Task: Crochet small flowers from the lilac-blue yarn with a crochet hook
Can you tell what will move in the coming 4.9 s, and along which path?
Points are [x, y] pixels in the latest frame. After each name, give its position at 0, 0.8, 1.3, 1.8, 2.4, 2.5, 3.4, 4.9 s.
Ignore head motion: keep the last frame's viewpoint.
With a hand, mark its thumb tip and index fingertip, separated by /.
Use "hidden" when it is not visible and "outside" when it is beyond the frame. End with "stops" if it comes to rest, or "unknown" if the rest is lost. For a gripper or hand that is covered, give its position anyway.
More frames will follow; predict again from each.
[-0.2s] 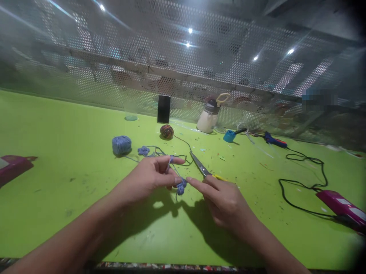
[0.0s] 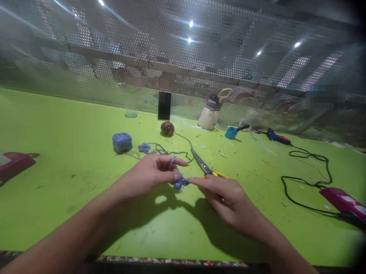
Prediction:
lilac-blue unfinished crochet flower: [180, 183] [184, 182] [183, 190] [183, 193] [180, 185] [182, 181] [181, 187] [181, 189]
green-handled crochet hook: [193, 182] [195, 182] [197, 190] [200, 192] [199, 193] [200, 191] [200, 191] [204, 196]
left hand: [184, 175]/[187, 167] [191, 185]/[196, 164] [191, 196]/[193, 163] [192, 201]/[197, 165] [191, 198]/[199, 167] [193, 194]/[198, 167] [191, 201]/[197, 167] [191, 203]/[202, 170]
right hand: [206, 189]/[187, 182] [199, 189]/[187, 184] [197, 193]/[196, 197] [201, 193]/[198, 199] [200, 194]/[199, 201] [201, 193]/[198, 200] [201, 193]/[199, 199] [213, 198]/[209, 206]

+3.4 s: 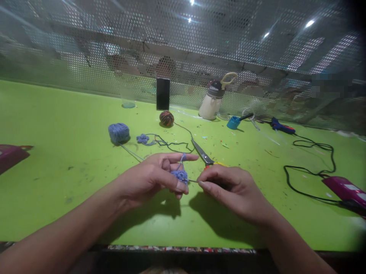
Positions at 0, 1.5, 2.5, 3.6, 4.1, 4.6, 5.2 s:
lilac-blue unfinished crochet flower: [181, 177] [181, 180] [180, 178] [180, 173] [189, 172] [185, 175] [188, 172]
green-handled crochet hook: [201, 182] [205, 187] [205, 183] [199, 179] [199, 175] [198, 173] [199, 176]
left hand: [191, 192]/[198, 158] [191, 194]/[203, 160] [190, 189]/[200, 157] [195, 185]/[195, 148] [198, 174]/[198, 154] [195, 175]/[198, 148] [198, 170]/[197, 148]
right hand: [202, 183]/[200, 190] [215, 188]/[210, 196] [213, 187]/[208, 191] [199, 181]/[190, 173] [199, 178]/[187, 166] [195, 176]/[186, 169] [195, 169]/[190, 164]

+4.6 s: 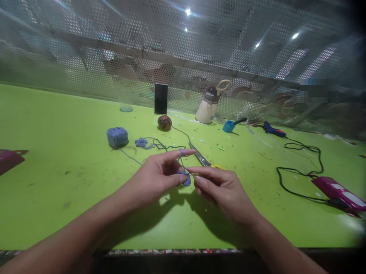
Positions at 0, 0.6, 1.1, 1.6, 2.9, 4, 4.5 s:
lilac-blue unfinished crochet flower: [184, 177] [186, 175] [179, 173] [182, 181] [179, 175] [178, 171] [178, 181]
left hand: [193, 177]/[196, 152] [196, 172]/[195, 151] [188, 169]/[188, 152] [190, 180]/[188, 151] [187, 169]/[179, 137] [186, 165]/[180, 136] [185, 178]/[196, 145]
right hand: [193, 179]/[185, 172] [193, 172]/[188, 167] [204, 178]/[195, 174] [197, 178]/[191, 180] [200, 179]/[197, 182] [202, 177]/[197, 178] [193, 177]/[192, 182]

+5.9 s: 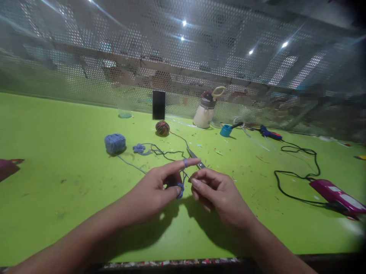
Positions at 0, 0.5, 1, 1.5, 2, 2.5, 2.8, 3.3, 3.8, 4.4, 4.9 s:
lilac-blue unfinished crochet flower: [179, 190] [180, 189] [171, 180] [180, 193] [177, 182] [180, 171] [179, 176] [183, 183] [185, 185] [184, 188] [185, 191]
green-handled crochet hook: [194, 183] [199, 178] [203, 181] [197, 182] [201, 184] [200, 176] [196, 174] [200, 178] [197, 176] [197, 181] [197, 182]
left hand: [182, 187]/[199, 159] [185, 185]/[191, 154] [174, 175]/[178, 161] [188, 194]/[179, 144] [184, 181]/[180, 136] [181, 168]/[171, 142] [182, 168]/[175, 144] [185, 178]/[177, 144] [187, 176]/[179, 148] [188, 177]/[178, 152] [191, 183]/[180, 150]
right hand: [189, 179]/[192, 186] [197, 180]/[197, 185] [204, 185]/[199, 185] [193, 180]/[187, 172] [190, 173]/[184, 165] [191, 169]/[186, 161] [193, 174]/[185, 170] [198, 179]/[187, 174] [187, 183]/[183, 174] [188, 189]/[189, 191] [185, 191]/[189, 190]

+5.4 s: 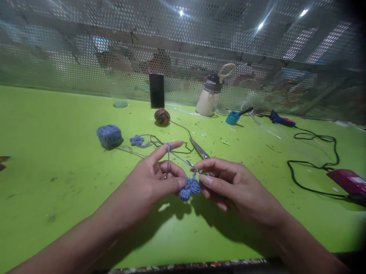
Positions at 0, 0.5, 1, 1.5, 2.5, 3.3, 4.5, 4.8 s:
lilac-blue unfinished crochet flower: [189, 189] [190, 188] [191, 189] [191, 189] [190, 189] [189, 188] [188, 175] [188, 172]
green-handled crochet hook: [202, 175] [203, 179] [203, 178] [203, 178] [204, 177] [202, 180] [211, 180] [207, 180]
left hand: [191, 176]/[181, 143] [192, 176]/[179, 142] [190, 177]/[179, 143] [191, 177]/[181, 147] [192, 177]/[182, 146] [191, 175]/[184, 147] [187, 176]/[194, 148] [185, 180]/[197, 152]
right hand: [198, 177]/[191, 172] [199, 180]/[189, 175] [192, 188]/[196, 189] [194, 188]/[197, 187] [194, 183]/[195, 185] [220, 190]/[195, 182] [209, 184]/[189, 177] [203, 185]/[190, 177]

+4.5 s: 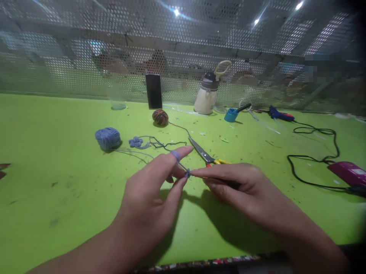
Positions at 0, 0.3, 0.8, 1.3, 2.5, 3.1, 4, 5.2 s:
lilac-blue unfinished crochet flower: [187, 174] [187, 171] [186, 171] [184, 180] [188, 187] [186, 186] [181, 180] [188, 186]
green-handled crochet hook: [210, 179] [206, 179] [201, 192] [205, 177] [204, 180] [207, 181] [206, 176] [206, 172]
left hand: [186, 175]/[191, 147] [184, 179]/[194, 151] [189, 169]/[168, 135] [192, 172]/[172, 138] [191, 181]/[195, 171] [192, 181]/[189, 156] [188, 174]/[184, 157] [193, 180]/[191, 162]
right hand: [208, 182]/[188, 176] [203, 184]/[189, 177] [185, 174]/[185, 159] [206, 180]/[192, 170] [199, 181]/[197, 183] [204, 184]/[194, 186] [205, 178]/[195, 178] [200, 173]/[192, 164]

